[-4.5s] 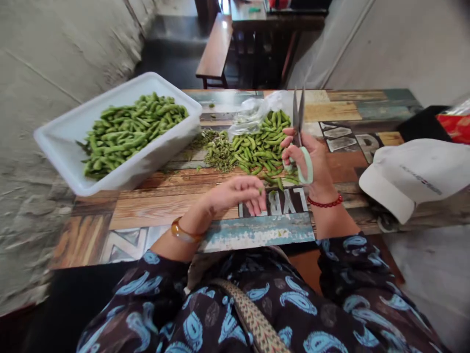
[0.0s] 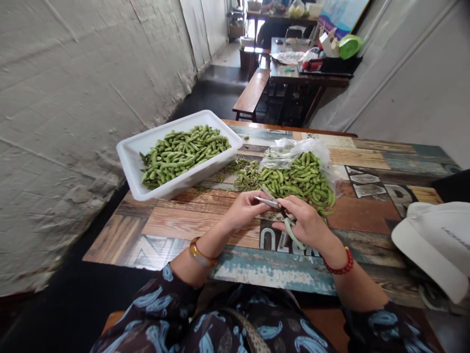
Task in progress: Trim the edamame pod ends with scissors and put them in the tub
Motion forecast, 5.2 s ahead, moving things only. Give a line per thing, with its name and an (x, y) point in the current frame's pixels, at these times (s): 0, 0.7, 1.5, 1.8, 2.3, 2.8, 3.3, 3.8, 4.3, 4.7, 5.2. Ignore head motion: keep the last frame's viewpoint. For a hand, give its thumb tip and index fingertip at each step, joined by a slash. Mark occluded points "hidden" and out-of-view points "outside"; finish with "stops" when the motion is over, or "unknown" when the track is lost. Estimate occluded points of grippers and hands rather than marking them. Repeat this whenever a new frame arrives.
scissors with pale green handles: (280, 208) (283, 209) (285, 202) (282, 202) (282, 204) (283, 204) (283, 205) (307, 192) (300, 195) (305, 191) (296, 196)
left hand: (276, 205)/(272, 208) (275, 205)/(274, 205) (264, 192)/(258, 191) (266, 194)/(260, 192) (271, 201)/(273, 199) (277, 204)/(275, 202) (278, 205)/(276, 204) (266, 195)/(266, 193) (283, 204)/(284, 202) (278, 199)/(275, 201) (280, 206)/(277, 209)
right hand: (274, 224)/(273, 205) (276, 220)/(274, 202) (277, 215)/(279, 194) (274, 217)/(275, 196) (275, 217)/(275, 196) (273, 221)/(274, 198) (273, 221)/(274, 199) (292, 200)/(297, 184) (290, 201)/(294, 187) (293, 198)/(297, 184) (286, 205)/(285, 192)

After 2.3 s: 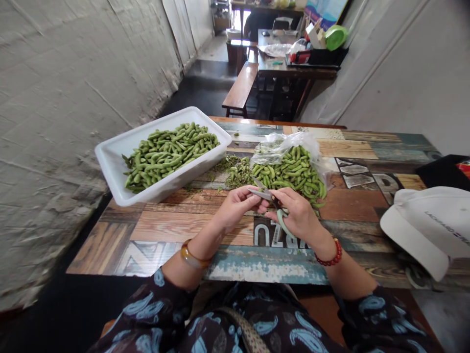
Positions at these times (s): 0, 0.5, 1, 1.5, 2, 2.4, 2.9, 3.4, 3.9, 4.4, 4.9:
scissors with pale green handles: (274, 200) (274, 200) (274, 201) (298, 187) (291, 190) (296, 186) (287, 192) (276, 202) (195, 277) outside outside
green edamame pod: hidden hidden hidden hidden (276, 195) (273, 193) (273, 201) (263, 208) (147, 329) outside outside
left hand: (262, 198)/(264, 196) (268, 201)/(267, 199) (269, 202)/(267, 200) (257, 192)/(257, 190) (275, 200)/(276, 198) (270, 195)/(267, 197) (272, 202)/(269, 205) (274, 219)/(269, 220) (152, 334)/(172, 311) outside outside
right hand: (268, 213)/(266, 193) (266, 218)/(265, 194) (266, 217)/(266, 196) (283, 195)/(288, 179) (282, 197)/(285, 182) (285, 193)/(288, 179) (278, 201)/(276, 188) (270, 213)/(265, 200) (202, 295)/(185, 286) outside outside

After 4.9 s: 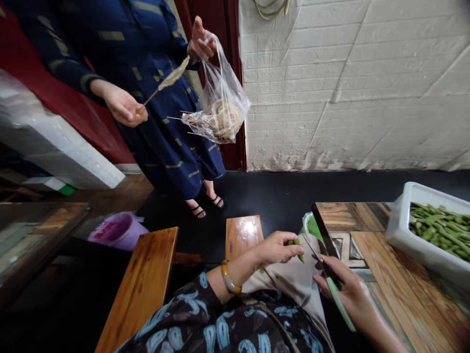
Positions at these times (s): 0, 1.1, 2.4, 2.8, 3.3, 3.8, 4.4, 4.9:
scissors with pale green handles: (322, 265) outside outside outside outside outside outside hidden
green edamame pod: (299, 250) outside outside outside outside outside outside outside
left hand: (310, 251)/(301, 254) outside outside outside outside outside outside outside
right hand: (317, 275)/(315, 261) outside outside outside outside outside outside unknown

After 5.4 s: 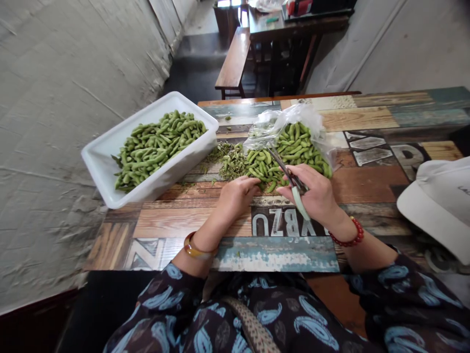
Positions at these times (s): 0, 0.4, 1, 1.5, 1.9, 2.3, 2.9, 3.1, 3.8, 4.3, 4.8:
scissors with pale green handles: (289, 178) (291, 177) (278, 186) (271, 191) (271, 193) (272, 192) (273, 188) (271, 189) (290, 179) (283, 184) (303, 166)
green edamame pod: (262, 186) (266, 194) (249, 184) (243, 189) (244, 190) (250, 189) (243, 184) (245, 185) (237, 174) (226, 178) hidden
left hand: (257, 187)/(262, 184) (263, 198)/(264, 197) (257, 189)/(249, 186) (260, 190)/(255, 191) (260, 192)/(257, 192) (259, 190)/(251, 192) (252, 185)/(245, 185) (258, 189)/(249, 189) (237, 177)/(232, 178) (248, 180)/(244, 180) (272, 191)/(277, 189)
right hand: (277, 189)/(279, 170) (278, 190)/(281, 171) (270, 201)/(269, 181) (267, 207)/(262, 186) (266, 210)/(262, 187) (268, 205)/(265, 187) (266, 208)/(265, 185) (265, 208)/(265, 186) (276, 191)/(278, 172) (273, 194)/(273, 177) (290, 176)/(292, 159)

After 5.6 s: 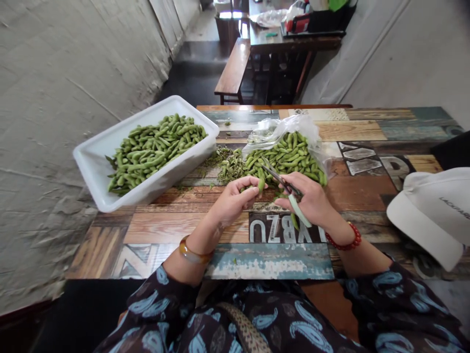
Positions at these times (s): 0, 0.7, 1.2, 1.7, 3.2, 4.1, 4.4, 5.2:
scissors with pale green handles: (284, 184) (277, 189) (280, 192) (277, 189) (276, 190) (291, 180) (289, 181) (277, 190)
green edamame pod: (261, 184) (251, 190) (250, 190) (246, 185) (252, 186) hidden hidden hidden
green edamame pod: (295, 221) hidden hidden hidden hidden (298, 223) (287, 213) (254, 186)
left hand: (263, 188)/(261, 190) (265, 192)/(267, 194) (265, 192)/(263, 192) (254, 179)/(247, 182) (264, 186)/(260, 188) (294, 223)/(299, 227) (287, 218)/(288, 221) (265, 190)/(267, 188)
right hand: (274, 202)/(275, 180) (271, 212)/(269, 188) (273, 208)/(271, 188) (270, 207)/(270, 184) (270, 207)/(268, 187) (278, 191)/(281, 174) (278, 192)/(279, 174) (269, 211)/(269, 187)

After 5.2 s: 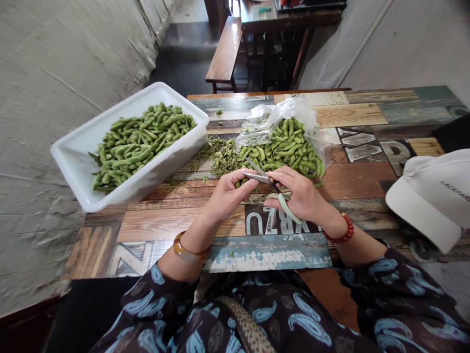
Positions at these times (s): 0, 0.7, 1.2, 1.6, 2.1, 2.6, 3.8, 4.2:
green edamame pod: (248, 178) (245, 182) (243, 187) (247, 180) (240, 178) (241, 179) (227, 172) hidden
left hand: (258, 182)/(261, 180) (259, 182)/(257, 183) (253, 178)/(255, 173) (261, 182)/(258, 182) (254, 178)/(248, 177) (255, 180)/(250, 179) (244, 170)/(244, 169) (254, 182)/(257, 180)
right hand: (264, 204)/(263, 179) (264, 201)/(263, 181) (263, 201)/(263, 178) (264, 200)/(263, 178) (264, 201)/(261, 179) (264, 202)/(261, 177) (269, 188)/(268, 171) (268, 188)/(267, 171)

